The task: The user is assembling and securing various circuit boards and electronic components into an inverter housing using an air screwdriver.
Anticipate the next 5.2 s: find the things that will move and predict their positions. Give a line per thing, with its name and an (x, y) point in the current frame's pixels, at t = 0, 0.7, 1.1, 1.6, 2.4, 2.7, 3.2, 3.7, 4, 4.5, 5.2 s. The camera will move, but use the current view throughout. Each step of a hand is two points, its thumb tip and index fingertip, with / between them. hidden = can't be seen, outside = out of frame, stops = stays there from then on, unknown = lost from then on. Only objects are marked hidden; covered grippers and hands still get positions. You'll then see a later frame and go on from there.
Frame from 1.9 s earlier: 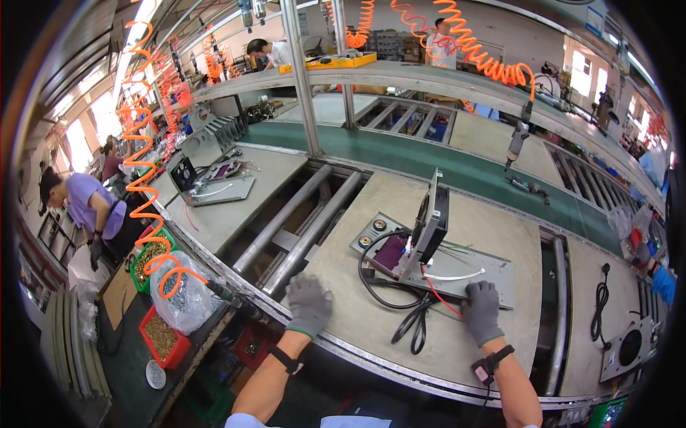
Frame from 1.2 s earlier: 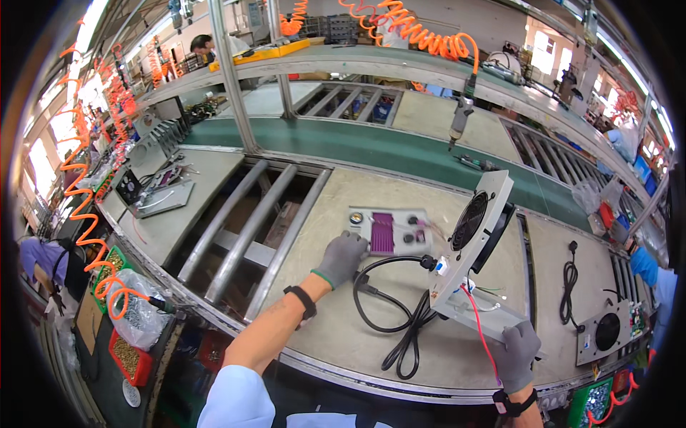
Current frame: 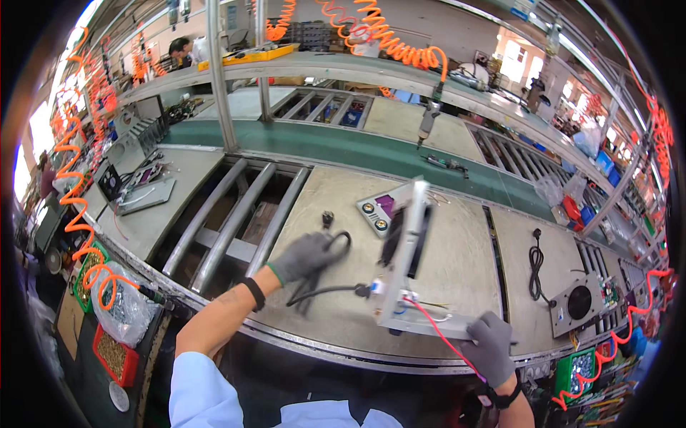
grey metal inverter housing with fan: (413, 289) (365, 305) (371, 305) (341, 305) (354, 304) stops
black power cord: (319, 262) (271, 277) stops
left hand: (325, 256)/(344, 248) (297, 250)/(292, 230) (336, 290)/(338, 285) (293, 265)/(294, 264) (290, 327)/(282, 310) (298, 329)/(293, 317) (309, 331)/(301, 315) (178, 368)/(171, 362) (120, 373)/(113, 366) (124, 359)/(121, 354) (109, 354)/(110, 350)
right hand: (463, 338)/(472, 332) (380, 337)/(388, 306) (367, 323)/(374, 300) (384, 326)/(391, 304) (507, 338)/(512, 333) (514, 342)/(521, 340) (544, 304)/(551, 298) (449, 315)/(459, 294) (392, 303)/(400, 283) (404, 308)/(408, 288) (497, 348)/(503, 337)

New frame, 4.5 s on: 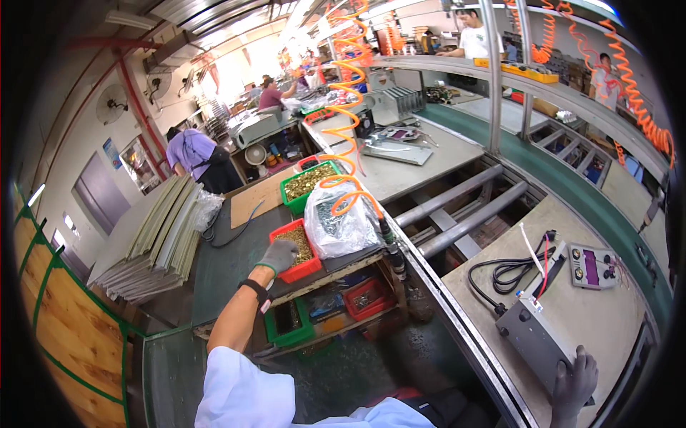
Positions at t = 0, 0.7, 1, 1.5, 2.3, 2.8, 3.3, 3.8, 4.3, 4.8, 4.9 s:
silver air screwdriver with red hose: hidden hidden hidden hidden outside outside outside outside outside (453, 411) (448, 409)
left hand: (297, 256)/(297, 252) (288, 243)/(290, 242) (368, 287)/(373, 286) (521, 384)/(521, 382) (520, 379)/(520, 373) (453, 324)/(451, 319) (280, 236)/(276, 243) (454, 360)/(457, 359) (488, 373)/(483, 381) (449, 363)/(447, 369) (442, 364)/(440, 370)

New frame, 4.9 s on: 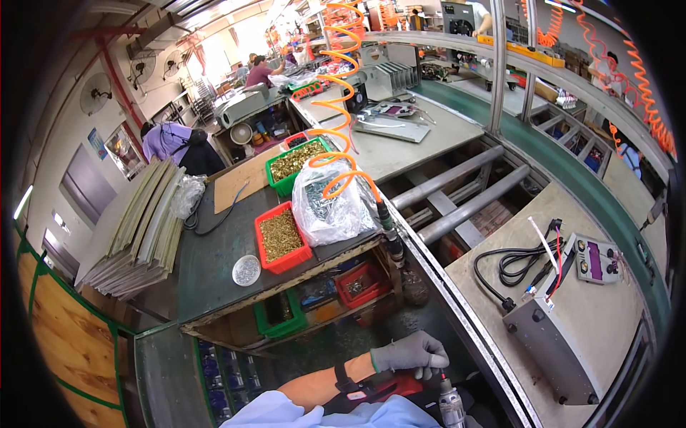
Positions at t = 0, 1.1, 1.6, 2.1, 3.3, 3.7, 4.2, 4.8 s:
silver air screwdriver with red hose: (451, 408) (463, 396) (470, 407) (477, 416) outside (516, 426) (524, 421) (526, 421)
left hand: (445, 362)/(442, 367) (383, 293)/(391, 287) (311, 209)/(317, 203) (306, 188)/(307, 185) (532, 347)/(529, 343) (591, 337)/(589, 333) (593, 339)/(591, 340) (573, 364)/(568, 362)
right hand: outside/(451, 425) (443, 424)/(461, 408) outside/(466, 420) outside/(472, 427) outside outside outside outside

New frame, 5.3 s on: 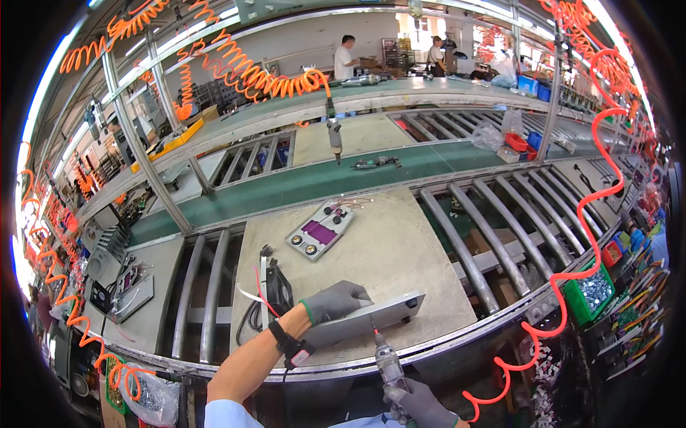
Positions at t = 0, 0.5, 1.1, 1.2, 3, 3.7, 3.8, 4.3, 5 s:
silver air screwdriver with red hose: (389, 368) (393, 363) (396, 366) (396, 367) (399, 368) (416, 361) (417, 339) (418, 378) (401, 387)
left hand: (371, 307)/(366, 309) (379, 302)/(371, 308) (375, 311)/(376, 310) (376, 310)/(376, 310) (382, 304)/(374, 314) (387, 293)/(383, 285) (435, 392)/(448, 385) (393, 404)/(400, 394) (371, 345)/(372, 345)
right hand: (389, 389)/(392, 395) (387, 387)/(390, 387) (390, 391)/(394, 392) (391, 390)/(395, 392) (396, 392)/(400, 396) (410, 385)/(415, 383) (417, 386)/(424, 382) (414, 401)/(418, 397) (400, 410)/(402, 397)

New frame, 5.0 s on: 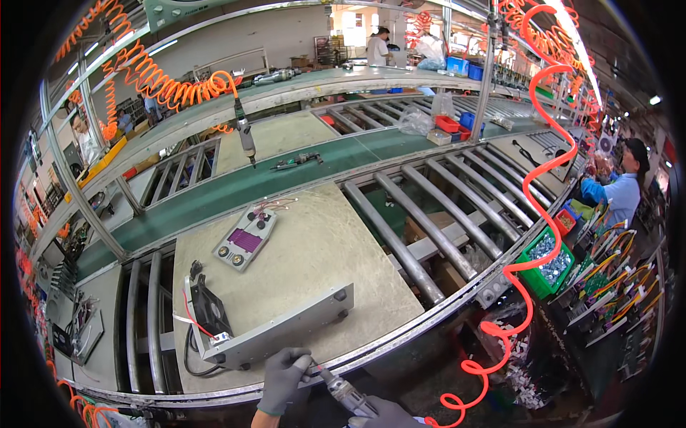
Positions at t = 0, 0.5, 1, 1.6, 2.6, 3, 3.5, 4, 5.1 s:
silver air screwdriver with red hose: (349, 396) (343, 415) (346, 400) (299, 393) (295, 392) (286, 394) (283, 398) (303, 395) (343, 400)
left hand: (306, 356)/(309, 356) (299, 383)/(304, 392) (287, 372)/(285, 368) (232, 326)/(235, 327) (251, 324)/(248, 330) (252, 329)/(249, 333) (252, 333)/(246, 337) (255, 326)/(249, 326) (303, 357)/(308, 365)
right hand: (354, 420)/(354, 405) outside/(356, 426) (349, 427)/(359, 417) (302, 419)/(310, 413) (298, 419)/(306, 415) (288, 419)/(296, 419) (285, 419)/(293, 421) (304, 419)/(311, 416) (345, 422)/(350, 411)

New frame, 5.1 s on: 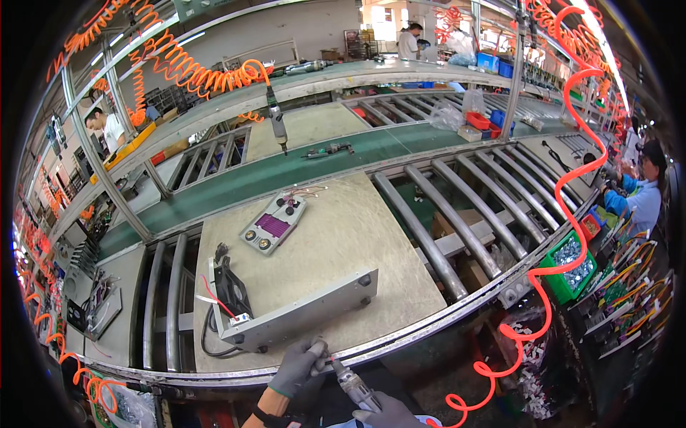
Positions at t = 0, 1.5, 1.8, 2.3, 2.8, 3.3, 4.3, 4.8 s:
grey metal inverter housing with fan: (287, 316) (287, 316) (287, 316) (306, 319) (304, 319) (303, 319) (299, 310) (299, 310)
silver air screwdriver with red hose: (357, 389) (321, 381) (320, 382) (322, 379) (315, 379) (314, 383) (374, 371) (365, 369)
left hand: (322, 343)/(325, 353) (252, 316)/(257, 311) (271, 296)/(272, 300) (291, 319)/(289, 316) (280, 312)/(278, 309) (282, 305)/(280, 300) (336, 326)/(335, 319) (323, 327)/(328, 335)
right hand: (356, 412)/(363, 402) (320, 403)/(328, 402) (320, 404)/(328, 402) (317, 402)/(324, 401) (319, 399)/(322, 400) (315, 399)/(319, 402) (377, 392)/(382, 392) (372, 397)/(374, 389)

